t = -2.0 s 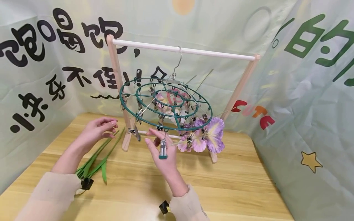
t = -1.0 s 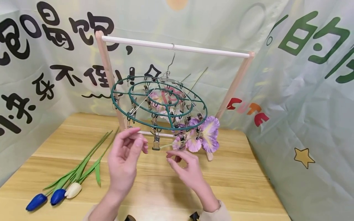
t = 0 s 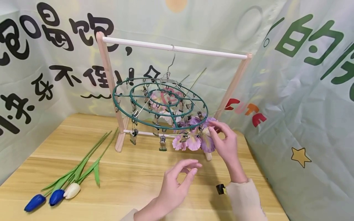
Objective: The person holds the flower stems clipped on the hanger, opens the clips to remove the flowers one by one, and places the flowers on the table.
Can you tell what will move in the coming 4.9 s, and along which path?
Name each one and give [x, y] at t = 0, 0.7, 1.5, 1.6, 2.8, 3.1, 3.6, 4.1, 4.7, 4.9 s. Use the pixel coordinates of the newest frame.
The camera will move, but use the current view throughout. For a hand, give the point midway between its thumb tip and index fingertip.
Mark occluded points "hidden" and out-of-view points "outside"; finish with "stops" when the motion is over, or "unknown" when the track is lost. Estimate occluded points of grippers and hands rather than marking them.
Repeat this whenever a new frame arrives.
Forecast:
purple iris flower: [206, 136] [203, 136] [195, 158] [199, 161] [204, 162] [195, 167] [189, 167] [187, 166] stops
left hand: [201, 166] [186, 145] [184, 145] [185, 145] [178, 144] [173, 144] stops
right hand: [213, 126] [198, 134] [197, 142] [198, 140] [208, 127] [190, 140] [185, 145] stops

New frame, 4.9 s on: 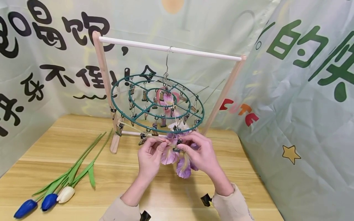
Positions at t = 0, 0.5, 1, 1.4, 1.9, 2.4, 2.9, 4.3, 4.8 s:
purple iris flower: [184, 164] [182, 164] [182, 164] [183, 165] [183, 169] [171, 176] [150, 176] [113, 193] [111, 193]
left hand: [168, 143] [168, 143] [167, 144] [167, 146] [159, 151] [142, 152] [124, 149] [127, 160] [121, 162]
right hand: [182, 144] [182, 144] [182, 143] [186, 141] [185, 139] [189, 137] [192, 137] [192, 140] [192, 140]

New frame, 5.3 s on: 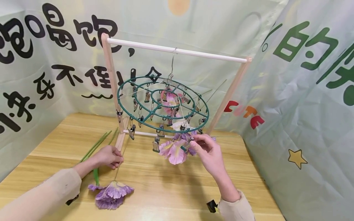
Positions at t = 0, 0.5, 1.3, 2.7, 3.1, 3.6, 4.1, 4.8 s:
purple iris flower: [113, 191] [98, 191] stops
pink iris flower: [174, 151] [174, 151] [174, 151] [174, 151] [171, 157] [163, 152] stops
left hand: [124, 160] [122, 151] [159, 149] [187, 135] [173, 130] [171, 130] [179, 132] [175, 133]
right hand: [194, 142] [191, 144] [205, 147] [207, 140] [200, 143] [196, 146] [188, 153] [181, 141]

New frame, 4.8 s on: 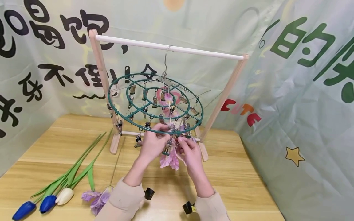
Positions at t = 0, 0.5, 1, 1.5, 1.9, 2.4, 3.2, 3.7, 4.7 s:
pink iris flower: [171, 158] [170, 162] [167, 164] [170, 164] [171, 165] [171, 167] [176, 173] [171, 183] [145, 197]
left hand: [173, 132] [170, 135] [171, 136] [174, 138] [173, 139] [175, 138] [167, 138] [157, 133] [153, 127]
right hand: [180, 140] [183, 130] [184, 130] [184, 129] [184, 129] [184, 130] [185, 134] [175, 143] [151, 160]

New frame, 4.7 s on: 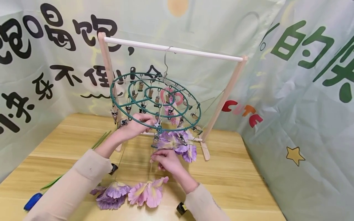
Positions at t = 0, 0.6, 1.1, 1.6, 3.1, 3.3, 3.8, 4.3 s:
pink iris flower: [148, 190] [147, 181] [149, 180] stops
purple iris flower: [169, 141] [169, 141] [169, 141] [169, 141] [169, 141] [174, 149] [176, 156] [181, 168]
left hand: [157, 125] [158, 123] [157, 125] [159, 123] [168, 130] [169, 129] [181, 137] [188, 141]

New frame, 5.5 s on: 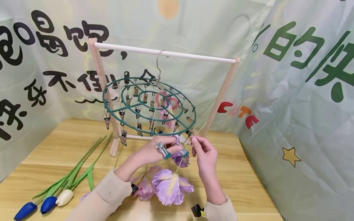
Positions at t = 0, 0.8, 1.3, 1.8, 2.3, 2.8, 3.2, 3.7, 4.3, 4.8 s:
purple iris flower: [172, 184] [171, 183] [170, 181] [171, 179] [176, 181] [182, 180] [184, 185] [176, 188] [167, 190] [168, 189]
left hand: [178, 150] [178, 149] [177, 149] [176, 149] [172, 148] [173, 142] stops
right hand: [195, 139] [194, 141] [194, 141] [196, 140] [199, 139] [201, 141] [195, 150] [185, 154] [170, 158] [168, 155]

